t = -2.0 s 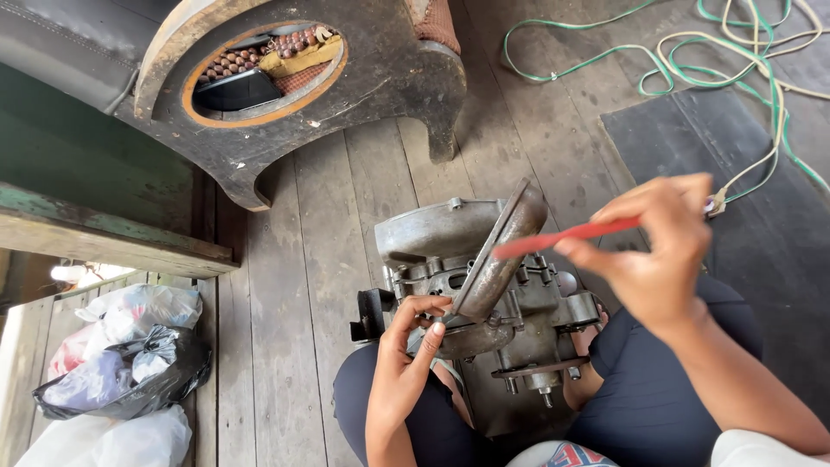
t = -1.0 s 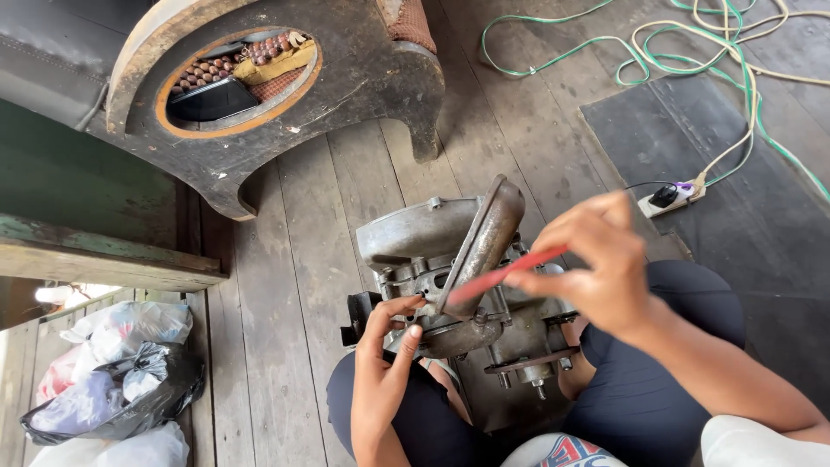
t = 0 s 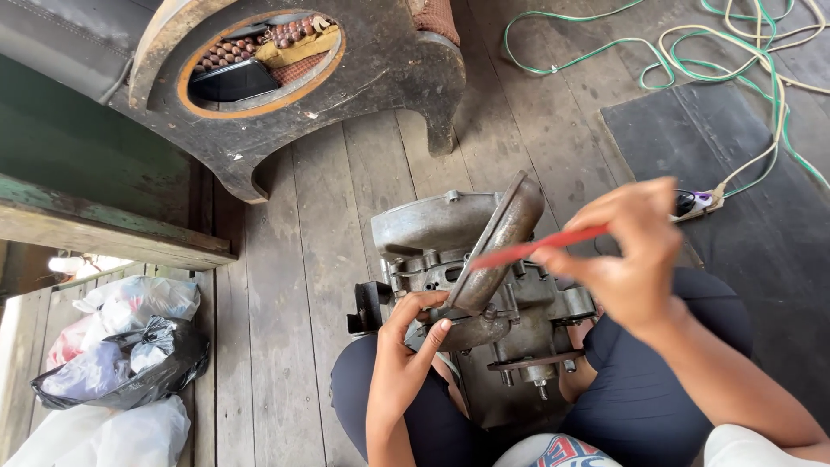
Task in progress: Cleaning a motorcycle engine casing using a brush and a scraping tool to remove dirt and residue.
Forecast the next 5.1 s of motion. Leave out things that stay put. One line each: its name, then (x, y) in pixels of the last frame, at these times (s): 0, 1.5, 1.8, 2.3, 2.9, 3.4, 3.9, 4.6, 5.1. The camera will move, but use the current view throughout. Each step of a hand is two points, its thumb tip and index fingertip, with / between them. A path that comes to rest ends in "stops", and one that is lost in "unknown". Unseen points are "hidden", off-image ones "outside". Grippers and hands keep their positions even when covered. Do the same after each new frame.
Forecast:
red toothbrush: (547, 243) (573, 220) (552, 237) (578, 221) (517, 277) (555, 235) (579, 218) (574, 217) (559, 234)
right hand: (535, 249)/(576, 234) (543, 234)/(588, 221) (527, 255)/(568, 236) (547, 235)/(593, 222) (513, 281)/(543, 257) (535, 251)/(573, 230) (549, 234)/(594, 218) (539, 236)/(586, 222) (538, 245)/(583, 231)

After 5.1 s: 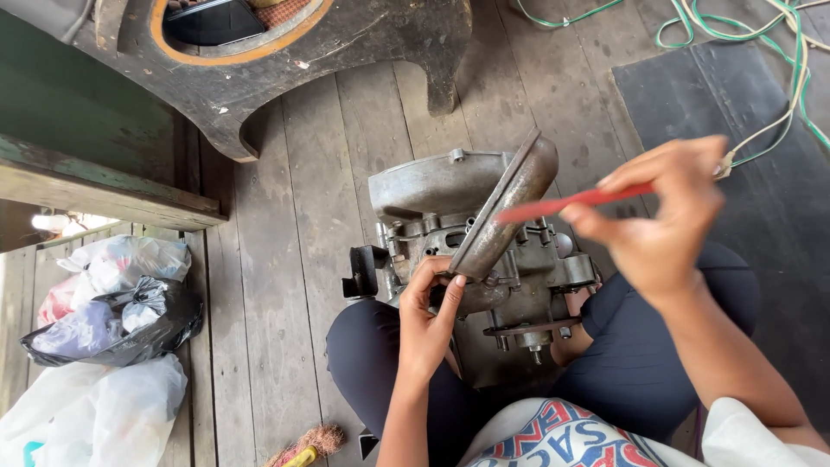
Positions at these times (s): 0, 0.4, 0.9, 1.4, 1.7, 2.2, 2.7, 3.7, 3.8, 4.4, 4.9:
red toothbrush: (580, 200) (581, 198) (530, 241) (557, 209) (534, 238) (589, 148) (572, 199) (560, 196) (595, 154) (542, 211) (598, 166)
left hand: (466, 281)/(468, 269) (468, 281)/(468, 266) (470, 281)/(466, 266) (471, 280)/(467, 263) (473, 280)/(469, 265) (476, 282)/(473, 269) (476, 271)/(464, 244) (456, 172)/(518, 151) (467, 181)/(513, 148) (481, 229)/(493, 156) (499, 206)/(492, 166)
right hand: (556, 212)/(606, 197) (556, 211)/(609, 192) (530, 240)/(563, 216) (549, 219)/(586, 199) (535, 241)/(567, 219) (570, 165)/(614, 144) (567, 197)/(610, 178) (549, 200)/(593, 184) (572, 170)/(620, 150) (549, 202)/(573, 182) (594, 159)/(640, 129)

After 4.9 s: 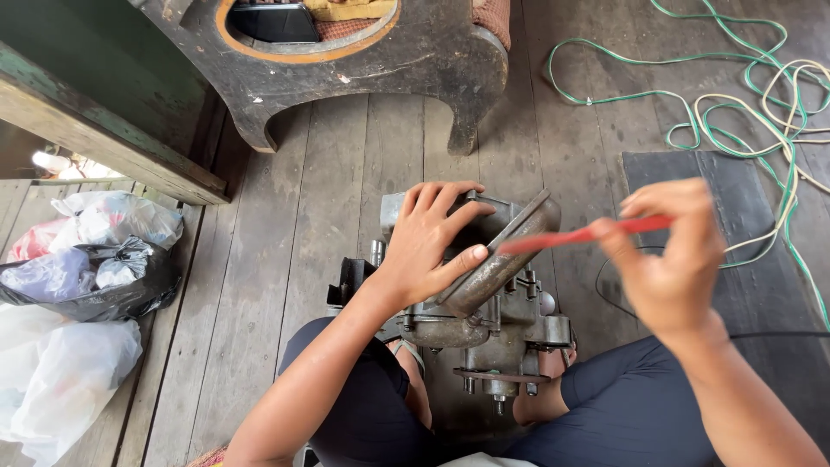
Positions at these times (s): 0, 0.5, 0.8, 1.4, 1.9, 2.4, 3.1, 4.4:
red toothbrush: (586, 233) (616, 207) (583, 241) (562, 248) (517, 288) (565, 250) (555, 255) (538, 264)
right hand: (584, 226)/(630, 209) (612, 196)/(667, 172) (577, 234)/(625, 204) (563, 231)/(608, 202) (525, 266)/(567, 230) (565, 229)/(621, 196) (578, 221)/(618, 199) (559, 233)/(589, 224)

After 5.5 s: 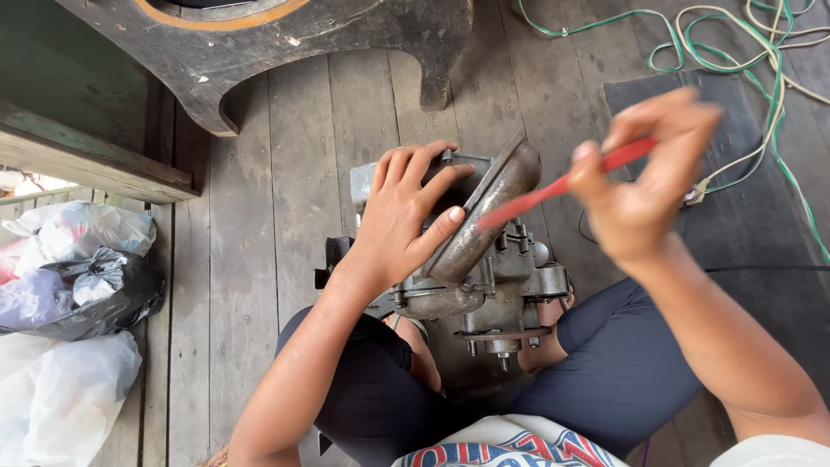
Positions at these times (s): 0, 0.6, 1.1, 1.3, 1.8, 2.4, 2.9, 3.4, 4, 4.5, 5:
red toothbrush: (565, 184) (529, 207) (560, 155) (551, 163) (539, 192) (537, 205) (584, 152) (593, 153) (517, 227) (508, 230) (536, 200)
right hand: (585, 146)/(633, 122) (551, 157)/(586, 143) (570, 116)/(624, 83) (570, 124)/(611, 88) (555, 146)/(597, 120) (541, 165)/(597, 139) (583, 118)/(648, 89) (595, 119)/(661, 82) (529, 180)/(563, 148) (517, 184)/(542, 165) (539, 157)/(574, 135)

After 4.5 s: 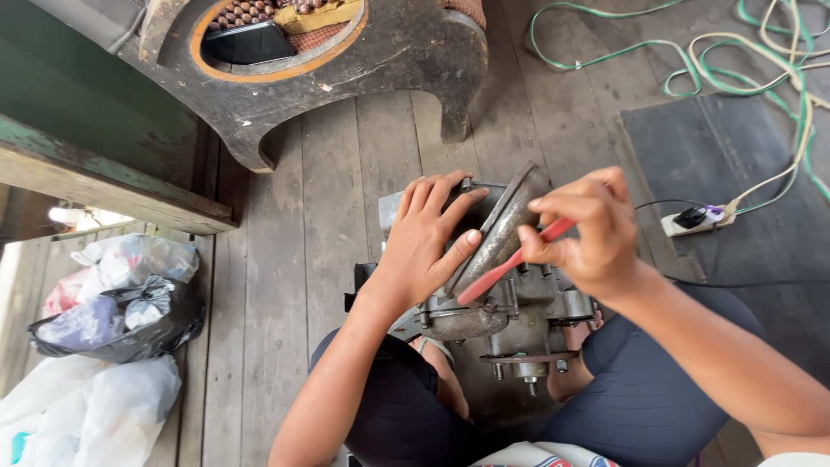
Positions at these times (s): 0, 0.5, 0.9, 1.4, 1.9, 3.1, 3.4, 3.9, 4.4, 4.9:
red toothbrush: (521, 256) (547, 228) (521, 251) (523, 243) (550, 212) (521, 254) (588, 188) (565, 205) (541, 228) (520, 246)
right hand: (529, 213)/(551, 195) (549, 188)/(581, 167) (525, 211)/(553, 181) (528, 205)/(575, 175) (554, 184)/(588, 163) (524, 209)/(565, 190) (584, 150)/(653, 124) (556, 175)/(612, 150) (549, 191)/(589, 165) (528, 202)/(551, 175)

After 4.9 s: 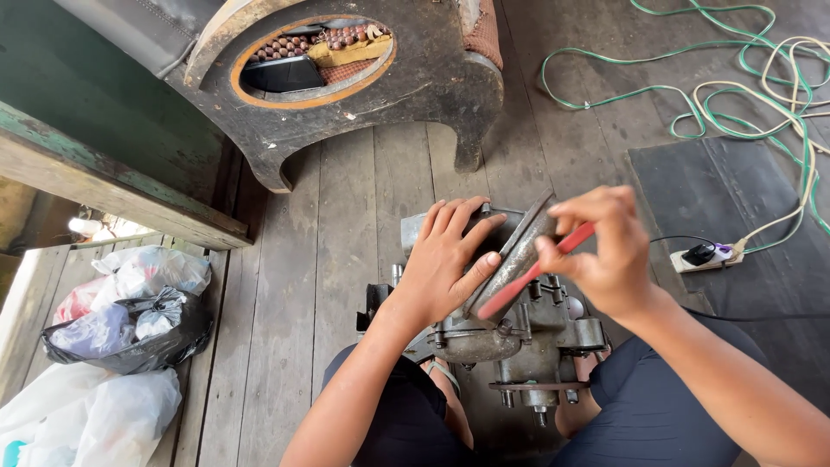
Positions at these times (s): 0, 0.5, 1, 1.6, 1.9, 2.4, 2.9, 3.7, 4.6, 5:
red toothbrush: (538, 269) (539, 274) (550, 259) (593, 221) (581, 231) (603, 220) (577, 233) (581, 229) (580, 234) (600, 224)
right hand: (546, 227)/(570, 202) (540, 229)/(559, 215) (553, 220)/(578, 200) (592, 194)/(627, 168) (577, 202)/(612, 177) (592, 185)/(629, 165) (575, 195)/(603, 177) (584, 197)/(609, 168) (582, 192)/(619, 168) (595, 186)/(638, 161)

